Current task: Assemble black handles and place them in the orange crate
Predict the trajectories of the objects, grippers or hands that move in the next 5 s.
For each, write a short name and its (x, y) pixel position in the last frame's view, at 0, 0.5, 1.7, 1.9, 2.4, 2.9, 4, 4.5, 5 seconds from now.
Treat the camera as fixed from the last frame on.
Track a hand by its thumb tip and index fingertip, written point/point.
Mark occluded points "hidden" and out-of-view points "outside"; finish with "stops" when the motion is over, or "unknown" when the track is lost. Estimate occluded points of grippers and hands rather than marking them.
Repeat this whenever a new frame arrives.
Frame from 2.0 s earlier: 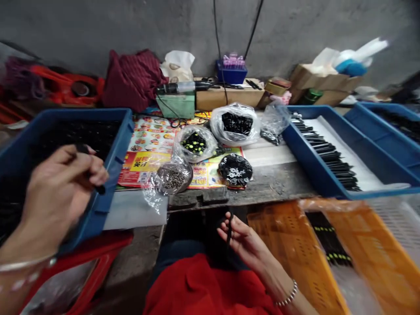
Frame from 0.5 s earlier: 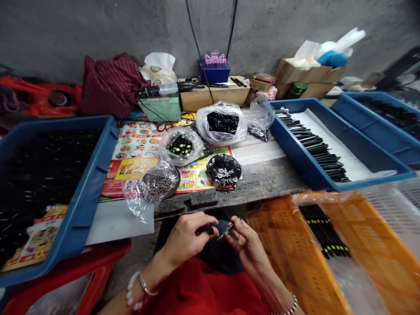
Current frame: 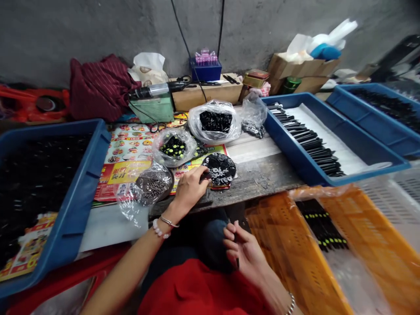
black plastic handle piece: (204, 177) (204, 176) (212, 224) (214, 226) (217, 227) (218, 225) (216, 224) (219, 228) (219, 238)
thin black handle strip: (236, 245) (239, 242) (222, 239) (222, 239) (222, 238) (222, 237) (226, 230) (224, 232) (221, 241)
left hand: (208, 180)/(210, 173) (208, 178)/(209, 175) (212, 229)/(222, 230) (213, 230)/(221, 229) (214, 228)/(222, 228) (215, 226)/(222, 226) (215, 233)/(220, 223) (222, 237)/(224, 224) (219, 236)/(220, 235)
right hand: (235, 222)/(234, 234) (238, 224)/(240, 237) (221, 239)/(216, 235) (222, 239)/(216, 235) (222, 238)/(216, 234) (223, 237)/(217, 234) (228, 227)/(222, 224) (226, 228)/(219, 228) (223, 236)/(217, 243)

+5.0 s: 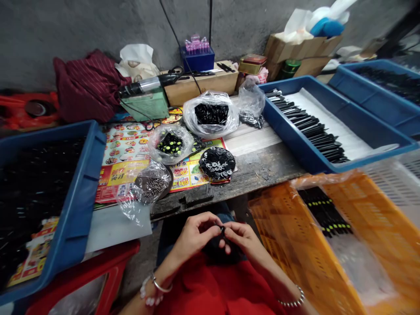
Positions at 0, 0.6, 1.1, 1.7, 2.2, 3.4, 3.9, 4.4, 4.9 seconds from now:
black plastic handle piece: (221, 232) (220, 232) (223, 230) (243, 186) (231, 133) (214, 218) (215, 228) (209, 232) (212, 236)
left hand: (221, 230)/(222, 228) (216, 230)/(220, 231) (217, 189)/(223, 188) (196, 125)/(201, 115) (194, 129)/(199, 120) (213, 212)/(208, 210) (213, 224)/(212, 222) (207, 235)/(215, 230) (209, 239)/(215, 231)
right hand: (224, 230)/(219, 237) (222, 229)/(218, 239) (225, 228)/(216, 234) (246, 185)/(239, 187) (233, 135)/(229, 138) (219, 221)/(212, 225) (219, 230)/(215, 230) (211, 231)/(208, 240) (214, 236)/(217, 251)

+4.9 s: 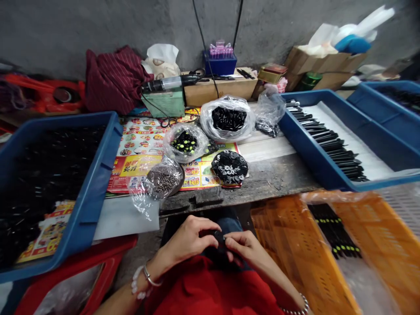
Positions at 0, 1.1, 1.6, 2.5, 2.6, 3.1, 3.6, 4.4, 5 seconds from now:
black plastic handle piece: (220, 239) (219, 241) (222, 236) (227, 233) (227, 233) (227, 236) (224, 239) (226, 249) (228, 250)
left hand: (217, 242)/(223, 234) (162, 186)/(166, 181) (163, 182)/(166, 182) (222, 233)/(222, 233) (223, 234)/(224, 235) (224, 239)/(223, 236) (228, 247)/(221, 234) (220, 252)/(227, 250) (223, 249)/(227, 248)
right hand: (224, 239)/(224, 255) (221, 241)/(220, 255) (224, 238)/(219, 245) (229, 236)/(221, 233) (228, 237)/(220, 234) (229, 243)/(221, 239) (229, 246)/(226, 260) (230, 255)/(228, 271) (230, 253)/(224, 261)

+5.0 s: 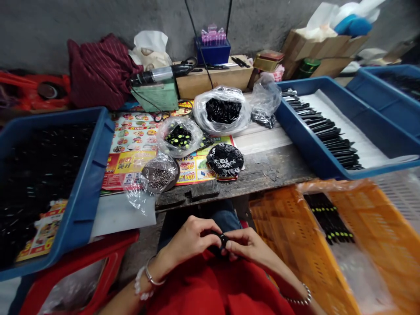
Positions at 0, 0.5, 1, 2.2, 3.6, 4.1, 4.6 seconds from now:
left hand: (218, 240)/(222, 239) (221, 242)/(226, 244) (219, 238)/(224, 239) (219, 244)/(228, 243) (221, 245)/(223, 250) (218, 239)/(220, 244) (222, 242)/(224, 246)
right hand: (224, 244)/(220, 251) (223, 240)/(224, 255) (226, 242)/(227, 256) (225, 248)/(226, 263) (226, 248)/(228, 264) (224, 245)/(221, 258) (225, 247)/(227, 260)

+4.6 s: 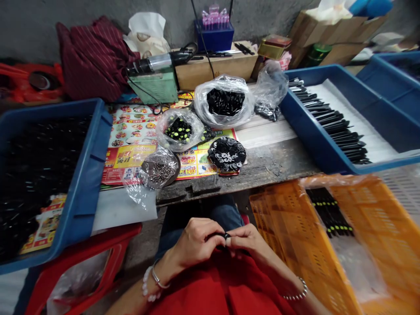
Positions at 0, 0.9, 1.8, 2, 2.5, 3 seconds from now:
left hand: (223, 237)/(225, 240) (218, 229)/(223, 228) (221, 233)/(228, 227) (221, 248)/(229, 242) (219, 241)/(226, 237) (226, 247)/(231, 241)
right hand: (226, 242)/(228, 254) (228, 234)/(232, 253) (227, 235)/(228, 250) (228, 245)/(232, 262) (226, 244)/(226, 258) (226, 243)/(221, 250)

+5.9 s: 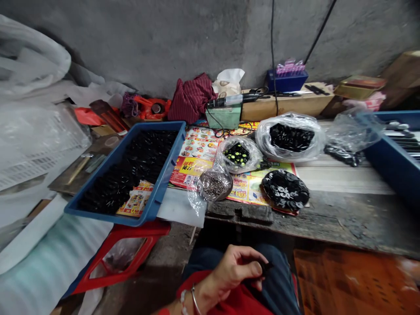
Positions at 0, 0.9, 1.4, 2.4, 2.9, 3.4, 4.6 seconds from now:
black plastic handle piece: (264, 269) (269, 271) (250, 243) (250, 237) (250, 240) (255, 238) (258, 243)
left hand: (267, 268)/(268, 268) (270, 271)/(269, 268) (259, 255)/(252, 239) (254, 238)/(248, 232) (256, 243)/(249, 236) (259, 244)/(255, 234) (257, 247)/(256, 238)

